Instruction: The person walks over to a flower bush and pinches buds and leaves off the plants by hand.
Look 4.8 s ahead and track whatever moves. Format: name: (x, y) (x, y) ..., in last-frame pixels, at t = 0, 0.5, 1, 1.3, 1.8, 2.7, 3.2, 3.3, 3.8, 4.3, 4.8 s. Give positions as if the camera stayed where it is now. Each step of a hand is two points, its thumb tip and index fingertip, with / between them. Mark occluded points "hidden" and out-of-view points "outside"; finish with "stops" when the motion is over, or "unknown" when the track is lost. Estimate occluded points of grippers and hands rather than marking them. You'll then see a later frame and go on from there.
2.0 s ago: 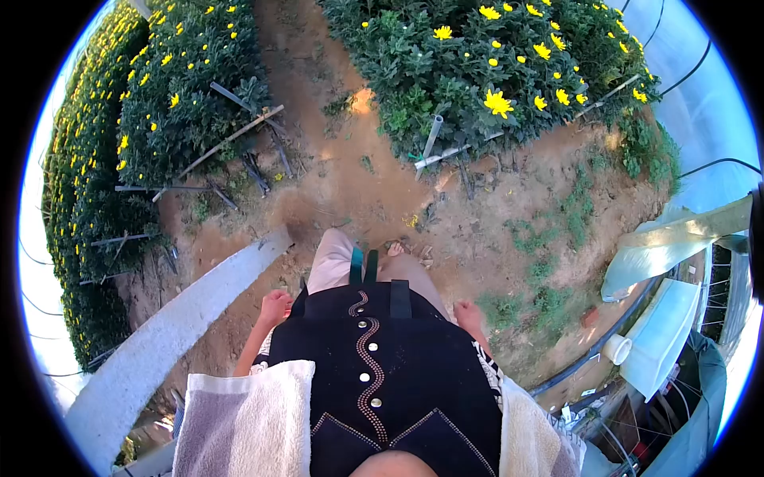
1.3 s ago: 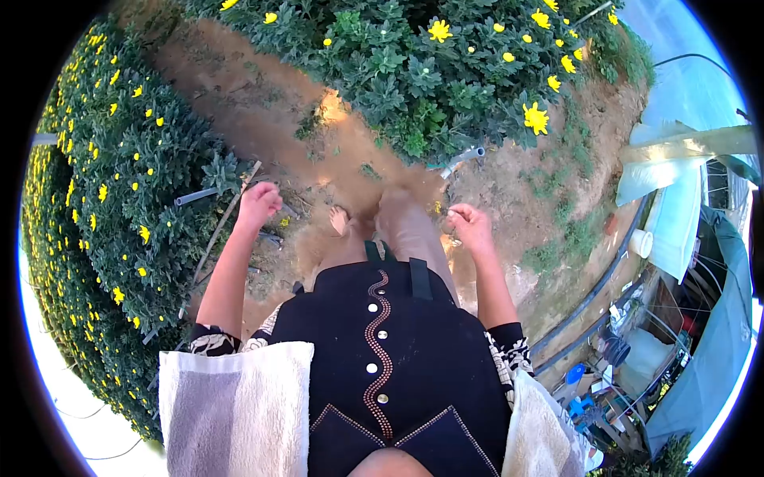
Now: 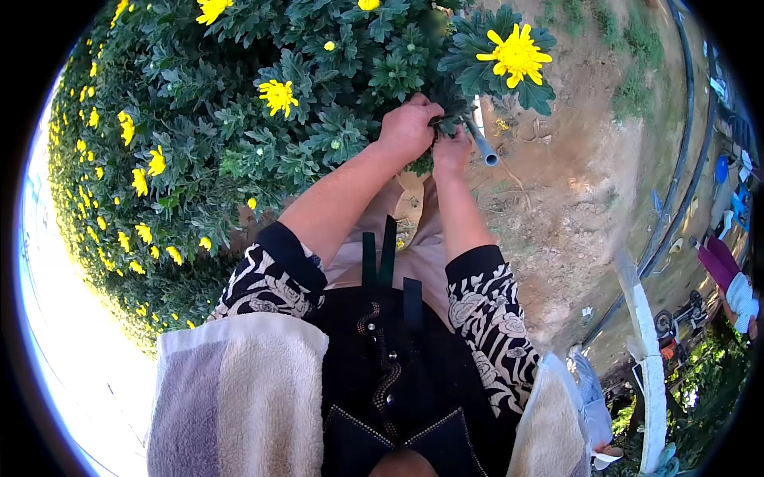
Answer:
left hand: (430, 126)/(436, 111) (428, 123)/(432, 112) (434, 133)/(429, 122) (419, 130)/(414, 115) (379, 76)/(377, 54) (378, 56)/(378, 58) (369, 35)/(342, 14) (371, 16)/outside (368, 36)/(358, 34) outside outside
right hand: (443, 118)/(449, 115) (439, 135)/(441, 130) (452, 138)/(455, 139) (454, 178)/(455, 169) (412, 86)/(409, 58) (421, 64)/(423, 66) (393, 21)/outside (388, 26)/(389, 7) (410, 30)/(423, 33) outside outside/(413, 0)

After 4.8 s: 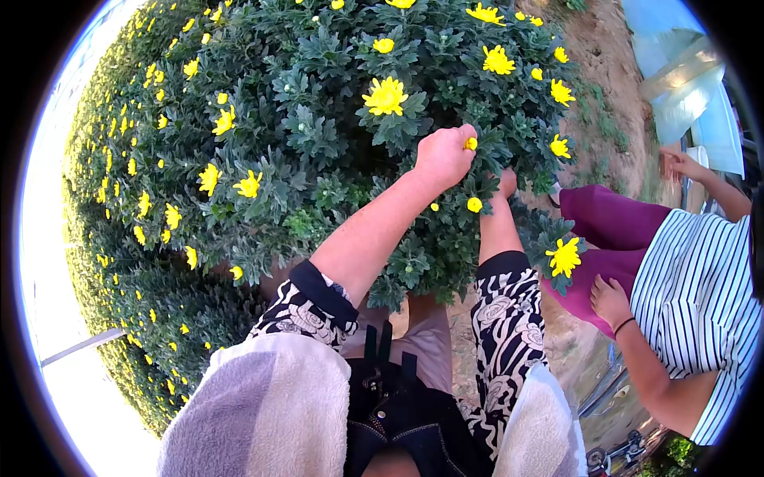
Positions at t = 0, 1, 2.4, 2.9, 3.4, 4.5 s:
small green leafy sprig: hidden hidden (357, 90) (385, 116) hidden hidden
left hand: (471, 149)/(468, 139) (350, 140)/(352, 131) (344, 92)/(349, 87) (340, 95)/(341, 85) (212, 194)/(219, 199) (302, 243)/(308, 223)
right hand: (485, 162)/(494, 166) (372, 173)/(372, 163) (350, 94)/(354, 89) (378, 117)/(396, 112) (365, 187)/(363, 175) (324, 243)/(329, 235)

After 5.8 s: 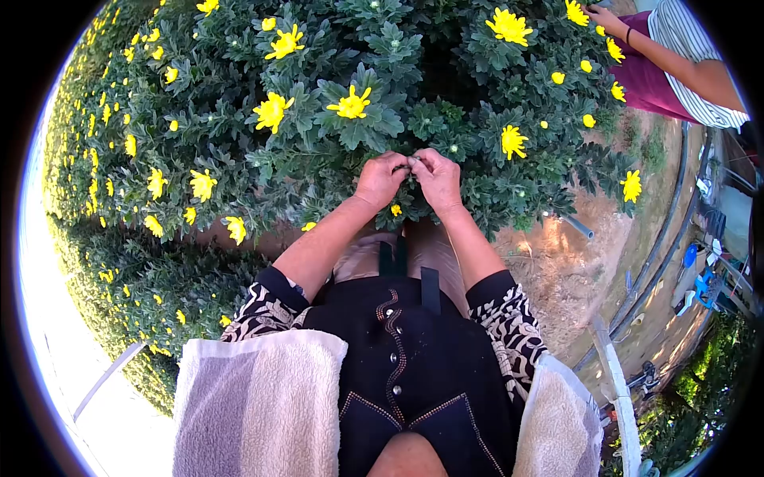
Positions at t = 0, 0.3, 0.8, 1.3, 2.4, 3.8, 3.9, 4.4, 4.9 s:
left hand: (406, 170)/(408, 163) (403, 169)/(405, 165) (407, 169)/(408, 164) (411, 178)/(414, 170) (413, 175)/(412, 153) (418, 166)/(415, 163) (410, 167)/(406, 165) (397, 177)/(395, 179) (388, 253)/(383, 238)
right hand: (410, 159)/(416, 156) (433, 168)/(439, 164) (425, 163)/(427, 164) (427, 170)/(419, 154) (434, 178)/(434, 162) (431, 177)/(432, 171) (431, 177)/(431, 171) (430, 197)/(435, 181) (500, 239)/(499, 236)

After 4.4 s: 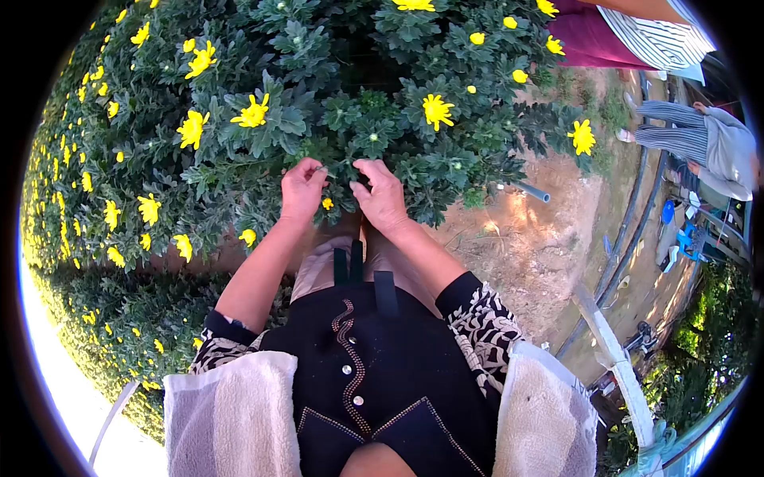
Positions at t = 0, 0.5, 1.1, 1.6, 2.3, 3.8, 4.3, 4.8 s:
left hand: (325, 169)/(323, 172) (324, 249)/(318, 235) (244, 232)/(247, 230) (175, 232)/(172, 221) (180, 176)/(174, 168) (104, 155)/(100, 134) (105, 152)/(103, 141) (101, 204)/(98, 195)
right hand: (357, 184)/(359, 167) (442, 217)/(441, 214) (315, 199)/(314, 191) (212, 166)/(220, 130) (218, 197)/(204, 169) (122, 133)/(124, 130) (160, 98)/(170, 89) (173, 45)/(184, 34)

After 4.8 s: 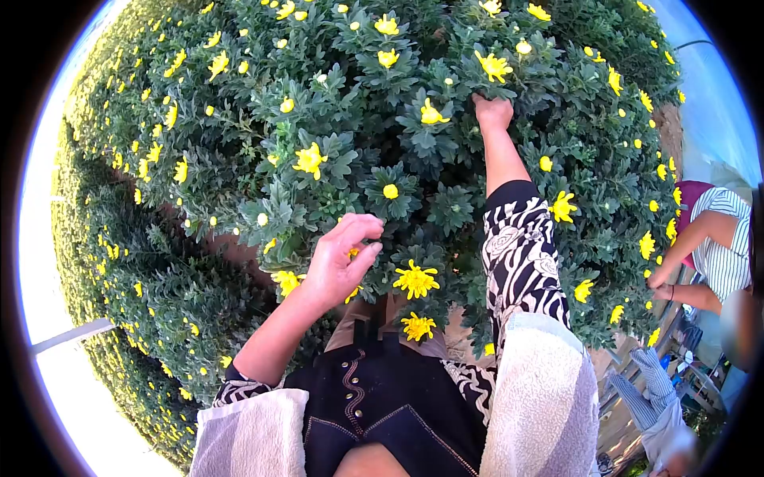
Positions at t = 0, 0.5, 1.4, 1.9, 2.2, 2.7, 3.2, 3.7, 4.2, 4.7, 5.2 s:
left hand: (374, 247)/(381, 233) (365, 276)/(370, 263) (366, 276)/(370, 266) (363, 278)/(365, 268) (360, 276)/(362, 266) (354, 275)/(355, 267) (363, 273)/(364, 261) (333, 286)/(336, 276) (308, 255)/(301, 232) (301, 220)/(300, 202) (302, 223)/(301, 213)
right hand: (475, 98)/(488, 96) (470, 103)/(471, 101) (478, 92)/(471, 94) (467, 100)/(468, 100) (483, 100)/(490, 98) (523, 80)/(548, 96) (521, 101)/(523, 103) (518, 108)/(538, 107) (371, 223)/(367, 206) (322, 213)/(322, 209) (334, 217)/(341, 212)

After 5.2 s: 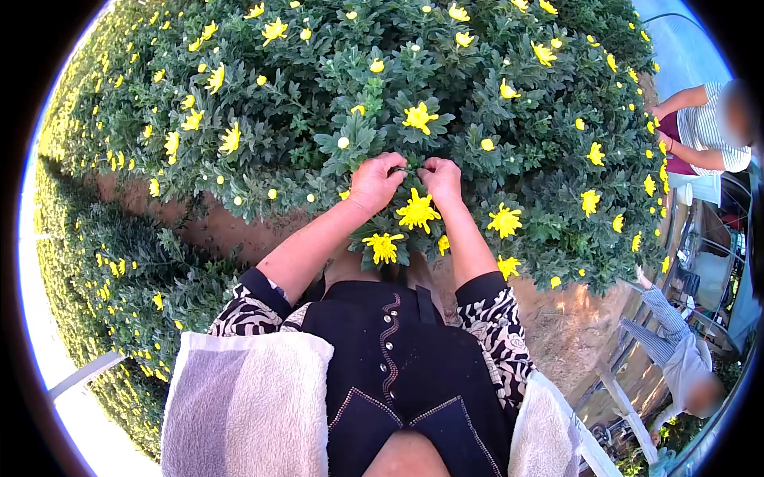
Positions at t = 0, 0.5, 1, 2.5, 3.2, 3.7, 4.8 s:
left hand: (403, 174)/(401, 165) (406, 171)/(407, 164) (412, 178)/(412, 170) (424, 174)/(424, 168) (420, 172)/(420, 169) (425, 172)/(430, 164) (382, 156)/(368, 135)
right hand: (420, 172)/(426, 168) (420, 163)/(427, 156) (429, 168)/(427, 148) (439, 175)/(438, 161) (432, 180)/(433, 169) (431, 174)/(432, 165) (385, 169)/(400, 161)

